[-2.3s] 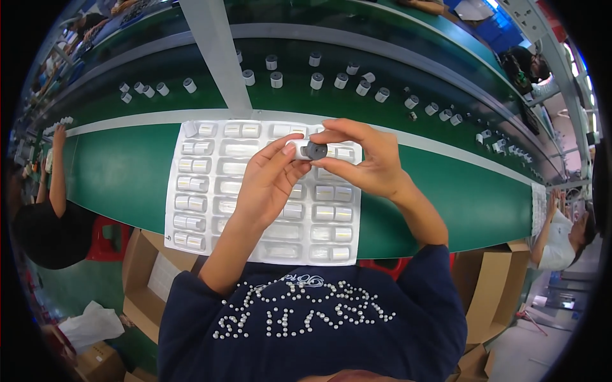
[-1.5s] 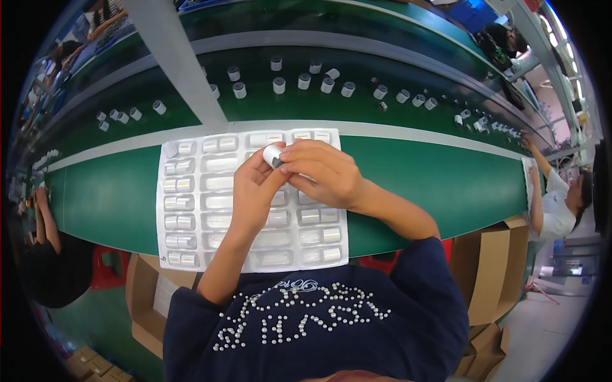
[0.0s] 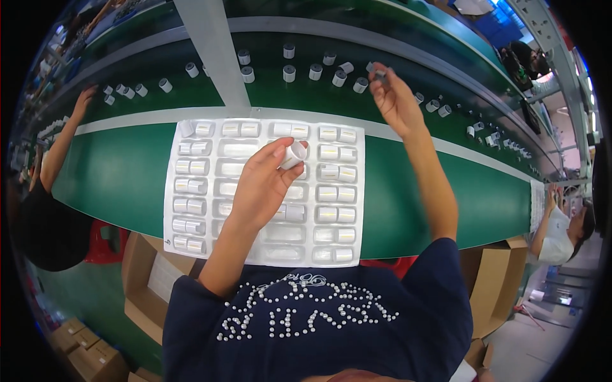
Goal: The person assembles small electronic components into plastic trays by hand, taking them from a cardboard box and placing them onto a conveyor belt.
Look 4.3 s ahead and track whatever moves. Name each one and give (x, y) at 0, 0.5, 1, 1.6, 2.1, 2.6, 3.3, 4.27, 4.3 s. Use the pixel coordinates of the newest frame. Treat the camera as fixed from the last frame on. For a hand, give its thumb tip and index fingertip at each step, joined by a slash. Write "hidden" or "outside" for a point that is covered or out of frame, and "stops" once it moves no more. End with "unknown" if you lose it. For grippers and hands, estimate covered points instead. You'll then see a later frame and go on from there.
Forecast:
white cylindrical shell: (293, 155) (290, 159) (298, 157) (403, 97) (353, 83) stops
dark gray electronic insert: (381, 75) (305, 156) (304, 163) (407, 93) (355, 78) stops
white cylindrical shell: hidden hidden hidden hidden (301, 183) (306, 200) (311, 219) (323, 201) (323, 200)
dark gray electronic insert: hidden (383, 104) (383, 104) (383, 104) (377, 97) (320, 152) (338, 144) (348, 209) (346, 209)
left hand: (280, 152)/(291, 139) (293, 163)/(298, 142) (310, 169)/(307, 144) (287, 222)/(291, 204) (297, 195)/(298, 166) (331, 228)/(334, 205) (310, 241)/(318, 217) (329, 205)/(315, 165) (328, 203)/(314, 166)
right hand: (391, 74)/(375, 67) (325, 170)/(321, 136) (310, 178)/(304, 160) (385, 111)/(394, 100) (379, 102)/(376, 87) (315, 162)/(316, 143) (333, 156)/(330, 132) (344, 210)/(350, 183) (342, 211)/(348, 185)

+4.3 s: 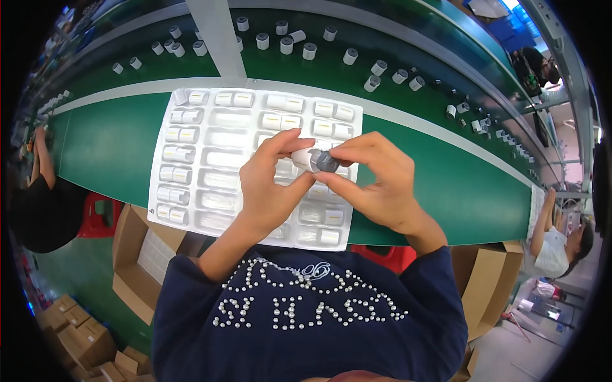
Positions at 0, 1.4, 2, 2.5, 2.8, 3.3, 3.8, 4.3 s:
white cylindrical shell: (305, 159) (419, 86) (390, 84) stops
dark gray electronic insert: (325, 161) (424, 84) (394, 79) stops
white cylindrical shell: hidden hidden (250, 149) (274, 144) (287, 160) (299, 154) (296, 158) (313, 158)
dark gray electronic insert: hidden hidden hidden (360, 83) (297, 149) (305, 169) (308, 174) (322, 179)
left hand: (315, 173)/(302, 131) (284, 198)/(294, 181) (259, 165)/(257, 144) (285, 150)/(291, 131) (288, 164)/(300, 131) (288, 146)/(304, 123) (292, 148)/(307, 126) (330, 168)/(326, 135)
right hand: (328, 180)/(335, 151) (403, 94)/(407, 84) (410, 54)/(405, 46) (378, 86)/(361, 64) (321, 159)/(316, 123) (322, 171)/(321, 141) (321, 177)/(319, 145) (326, 181)/(325, 156)

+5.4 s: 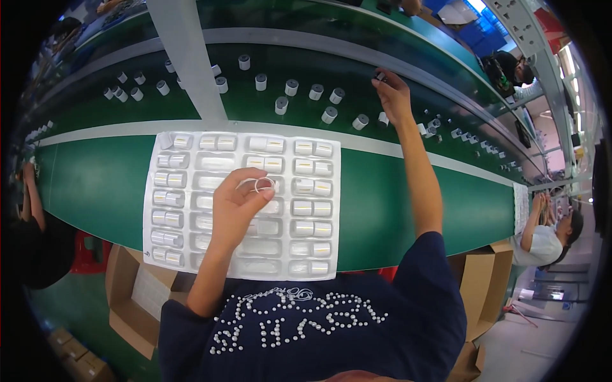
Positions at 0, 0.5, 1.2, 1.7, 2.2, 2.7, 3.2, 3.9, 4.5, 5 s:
white cylindrical shell: (264, 186) (284, 182) (285, 194) (376, 97) (344, 90) stops
dark gray electronic insert: (380, 77) (307, 176) (298, 205) (376, 90) (358, 86) stops
white cylindrical shell: hidden hidden hidden hidden hidden (272, 188) (285, 191) (296, 203) (330, 119) (366, 88)
dark gray electronic insert: hidden hidden hidden hidden hidden (378, 73) (339, 165) (325, 216) (344, 119) (372, 84)
left hand: (268, 189)/(266, 175) (269, 172)/(282, 162) (293, 187)/(292, 164) (283, 208)/(276, 176) (256, 195)/(258, 176) (252, 172)/(271, 164) (259, 172)/(272, 161) (283, 190)/(278, 166) (297, 210)/(287, 171) (274, 251)/(277, 234)
right hand: (377, 82)/(377, 72) (328, 157)/(310, 133) (307, 200)/(308, 157) (351, 96)/(359, 77) (372, 95)/(370, 81) (384, 72)/(371, 68) (327, 154)/(315, 131) (310, 193)/(303, 164) (322, 129)/(326, 106) (364, 90)/(372, 78)

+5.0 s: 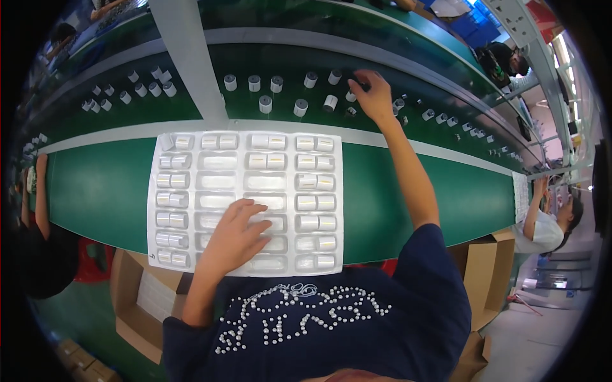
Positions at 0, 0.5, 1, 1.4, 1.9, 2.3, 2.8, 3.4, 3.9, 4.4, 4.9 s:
white cylindrical shell: hidden hidden (300, 198) (286, 185) (293, 193) (296, 196) (303, 177) (301, 110) stops
dark gray electronic insert: (351, 112) (349, 112) (345, 130) (330, 191) (317, 206) (314, 203) (310, 176) (302, 106) stops
white cylindrical shell: hidden hidden hidden hidden hidden hidden hidden (255, 222) (243, 191) (250, 179) (270, 179)
dark gray electronic insert: hidden hidden hidden hidden hidden hidden hidden hidden (341, 65) (305, 133) (304, 139)
left hand: (266, 240)/(268, 223) (312, 235)/(318, 218) (280, 189)/(293, 182) (267, 182)/(272, 164) (285, 191)/(280, 172) (296, 195)/(291, 170) (300, 212)/(285, 180) (264, 231)/(262, 210) (241, 189)/(248, 176) (239, 174)/(253, 162) (252, 173)/(259, 161)
right hand: (348, 86)/(356, 74) (344, 111)/(350, 96) (350, 108)/(331, 100) (318, 186)/(309, 152) (315, 195)/(311, 175) (319, 200)/(313, 177) (306, 177)/(304, 158) (338, 72)/(342, 60) (349, 63)/(338, 61) (310, 125)/(294, 125) (311, 140)/(293, 126)

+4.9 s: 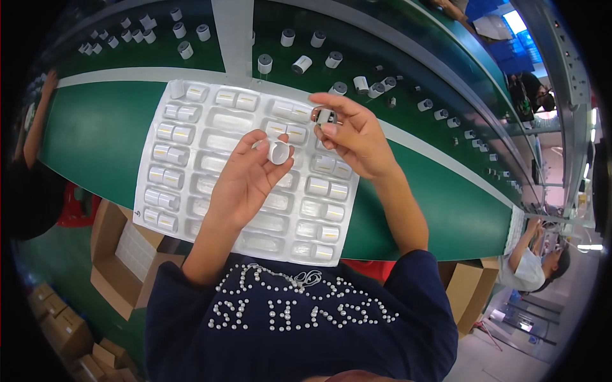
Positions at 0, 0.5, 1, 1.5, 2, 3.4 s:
white cylindrical shell: (278, 152) (284, 151) (280, 154) (282, 151) (388, 110) (366, 99)
dark gray electronic insert: (325, 117) (325, 136) (298, 157) (294, 159) (397, 110) (373, 96)
left hand: (260, 141)/(269, 130) (265, 149)/(270, 133) (273, 156)/(278, 138) (291, 159)/(291, 137) (328, 192)/(330, 170) (296, 145)/(308, 142)
right hand: (331, 120)/(314, 101) (329, 136)/(320, 123) (305, 173)/(297, 145) (302, 173)/(298, 150) (385, 113)/(392, 103) (323, 176)/(329, 152)

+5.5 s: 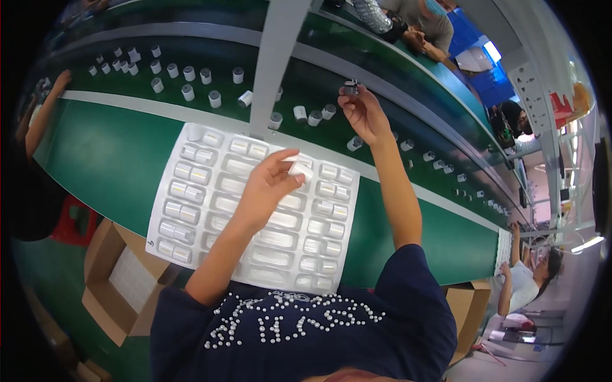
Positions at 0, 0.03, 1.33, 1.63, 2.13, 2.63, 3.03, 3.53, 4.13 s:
white cylindrical shell: (300, 172) (305, 170) (332, 205) (328, 204) (325, 130) (325, 115) stops
dark gray electronic insert: (350, 90) (357, 96) (349, 208) (344, 209) (330, 127) (326, 110) stops
white cylindrical shell: hidden hidden hidden hidden hidden hidden (278, 153) (301, 161) (291, 166)
dark gray electronic insert: hidden hidden (331, 99) (331, 99) (331, 99) (331, 99) (333, 91) (323, 156) hidden
left hand: (300, 177)/(301, 161) (300, 175)/(302, 159) (313, 202)/(313, 176) (314, 197)/(316, 170) (284, 166)/(284, 142) (260, 162)/(264, 145) (283, 158)/(283, 144) (296, 157)/(301, 146) (309, 170)/(303, 153)
right hand: (358, 89)/(349, 83) (362, 94)/(351, 88) (333, 205)/(342, 177) (328, 205)/(340, 172) (314, 137)/(317, 117) (323, 98)/(318, 82) (332, 99)/(326, 89) (330, 168)/(331, 141) (306, 183)/(303, 164)

